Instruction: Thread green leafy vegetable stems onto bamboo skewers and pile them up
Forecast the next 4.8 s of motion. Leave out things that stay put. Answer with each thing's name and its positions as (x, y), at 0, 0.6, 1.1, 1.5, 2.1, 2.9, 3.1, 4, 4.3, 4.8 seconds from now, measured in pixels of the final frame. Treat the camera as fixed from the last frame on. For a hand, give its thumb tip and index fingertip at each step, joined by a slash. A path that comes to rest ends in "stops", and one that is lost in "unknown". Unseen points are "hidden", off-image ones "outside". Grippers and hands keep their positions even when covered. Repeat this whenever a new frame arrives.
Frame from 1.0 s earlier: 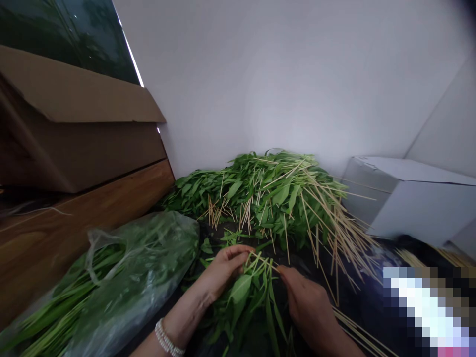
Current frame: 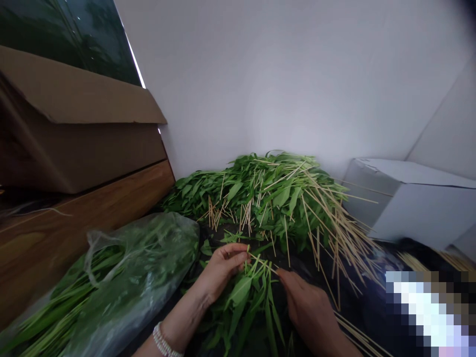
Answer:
bamboo skewer with leafy greens: (265, 265) (265, 267) (264, 268) (265, 269) (266, 272) (300, 252) (306, 249) (270, 259) (263, 262) (263, 259)
leafy green stem: hidden hidden hidden hidden hidden hidden hidden (232, 258) (230, 270) (230, 270)
left hand: (250, 256)/(248, 250) (253, 259)/(249, 255) (254, 260)/(250, 248) (251, 257)/(249, 255) (256, 262)/(255, 262) (232, 246)/(232, 247) (245, 261)/(247, 260) (231, 238)/(233, 236) (236, 242)/(237, 238) (237, 242)/(238, 239)

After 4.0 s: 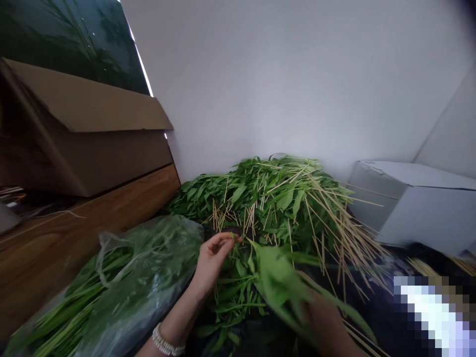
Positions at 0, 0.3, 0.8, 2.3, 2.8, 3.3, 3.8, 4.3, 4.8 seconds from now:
bamboo skewer with leafy greens: (274, 262) (266, 265) (267, 262) (266, 265) (266, 268) (266, 271) (266, 267) (265, 270) (298, 247)
leafy green stem: (236, 260) (234, 273) (234, 272) (235, 277) (234, 281) (234, 281) (235, 277) (235, 283) hidden
left hand: (234, 240)/(237, 238) (240, 245)/(240, 241) (241, 245)/(242, 242) (245, 250)/(245, 251) (251, 259)/(251, 261) (250, 257)/(253, 257) (246, 252)/(249, 247) (251, 257)/(250, 260) (251, 254)/(254, 258)
right hand: (296, 285)/(283, 285) (294, 286)/(278, 275) (295, 285)/(280, 273) (292, 288)/(278, 275) (290, 288)/(275, 276) (289, 291)/(273, 279) (290, 288)/(274, 277) (286, 290)/(271, 280) (310, 272)/(299, 265)

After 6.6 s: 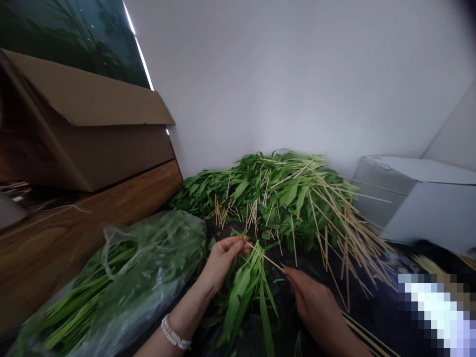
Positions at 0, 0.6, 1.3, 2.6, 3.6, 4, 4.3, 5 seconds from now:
bamboo skewer with leafy greens: (269, 260) (268, 261) (268, 263) (265, 270) (301, 240) (309, 239) (304, 249) (290, 242)
leafy green stem: (239, 269) (237, 273) (239, 282) (234, 291) hidden hidden hidden hidden
left hand: (246, 241)/(249, 240) (247, 243)/(248, 244) (251, 248)/(251, 254) (261, 268)/(260, 265) (260, 267)/(260, 265) (256, 259)/(256, 265) (279, 291)/(285, 286) (305, 311)/(312, 310)
right hand: (296, 283)/(281, 273) (295, 285)/(279, 277) (296, 286)/(278, 278) (288, 287)/(272, 280) (313, 264)/(304, 256) (311, 264)/(305, 259) (305, 271)/(296, 273) (312, 273)/(301, 256)

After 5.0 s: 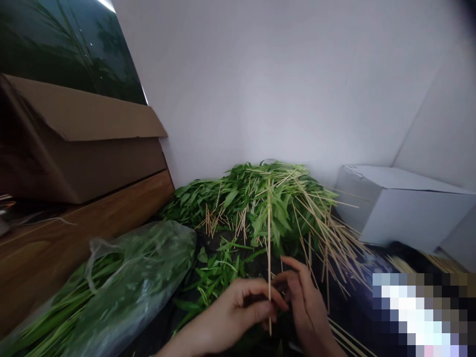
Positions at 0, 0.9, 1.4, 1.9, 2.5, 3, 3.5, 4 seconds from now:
bamboo skewer with leafy greens: (269, 248) (285, 176) hidden hidden hidden hidden hidden hidden
bamboo skewer: hidden hidden hidden (282, 286) (270, 279) (260, 277) stops
leafy green stem: hidden hidden hidden hidden (241, 290) (238, 299) stops
left hand: (278, 311)/(287, 312) (282, 180)/(277, 183) (233, 236)/(235, 242) (228, 271)/(227, 276) (240, 283)/(241, 282) (240, 265)/(243, 264) (243, 269)/(244, 269) (244, 270)/(244, 270)
right hand: (290, 277)/(282, 262) (257, 309)/(253, 288) (283, 290)/(276, 297) (296, 290)/(289, 296) (282, 288)/(270, 279) (280, 290)/(263, 274) stops

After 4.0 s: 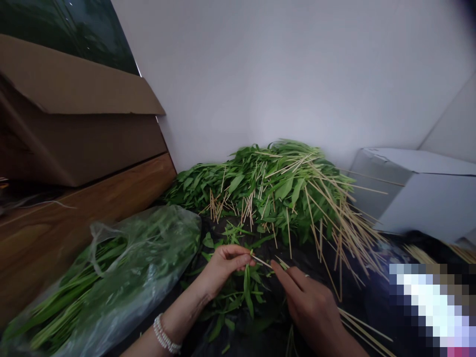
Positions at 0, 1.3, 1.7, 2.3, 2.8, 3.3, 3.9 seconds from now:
bamboo skewer: (270, 266) (271, 257) (276, 255) (277, 255) (289, 246) (288, 246) (276, 256)
leafy green stem: (248, 289) (265, 289) (268, 287) (268, 283) (277, 274) (277, 275) (267, 284)
leafy green stem: hidden hidden hidden hidden hidden (262, 268) (243, 257)
left hand: (252, 257)/(252, 257) (240, 241)/(243, 240) (239, 252)/(239, 243) (228, 269)/(236, 268) (239, 258)/(260, 248) (255, 270)/(275, 262) (242, 245)/(242, 237)
right hand: (291, 282)/(272, 264) (292, 277)/(277, 261) (294, 274)/(281, 258) (294, 272)/(282, 258) (301, 264)/(293, 251) (300, 263)/(292, 251) (291, 273)/(280, 260)

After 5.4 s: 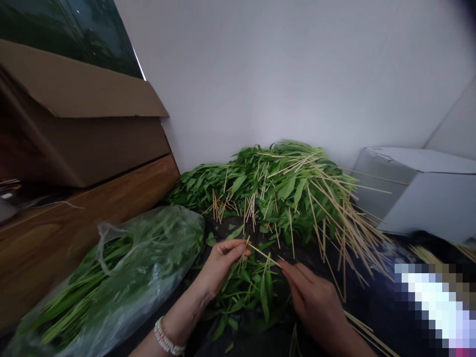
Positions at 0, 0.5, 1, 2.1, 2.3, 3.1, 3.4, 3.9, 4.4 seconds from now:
bamboo skewer: (272, 261) (272, 261) (272, 263) (276, 259) (297, 247) (278, 256) (273, 260) stops
leafy green stem: (266, 288) (265, 287) (264, 289) (267, 284) (331, 256) (276, 283) (270, 287) stops
leafy green stem: (245, 270) (245, 270) (243, 273) (256, 273) (328, 264) (272, 286) (262, 286) stops
leafy green stem: hidden hidden hidden hidden (262, 267) (249, 259) (245, 262) (245, 267) (244, 269)
left hand: (249, 246)/(250, 244) (249, 246)/(251, 245) (251, 249)/(251, 250) (259, 255)/(262, 258) (262, 265)/(268, 258) (248, 244)/(246, 245) (247, 245)/(247, 242) (249, 245)/(251, 245) (250, 247)/(250, 247)
right hand: (292, 276)/(277, 263) (292, 276)/(277, 264) (291, 278)/(276, 266) (296, 275)/(280, 262) (309, 266)/(298, 263) (295, 273)/(283, 261) (294, 277)/(279, 264) stops

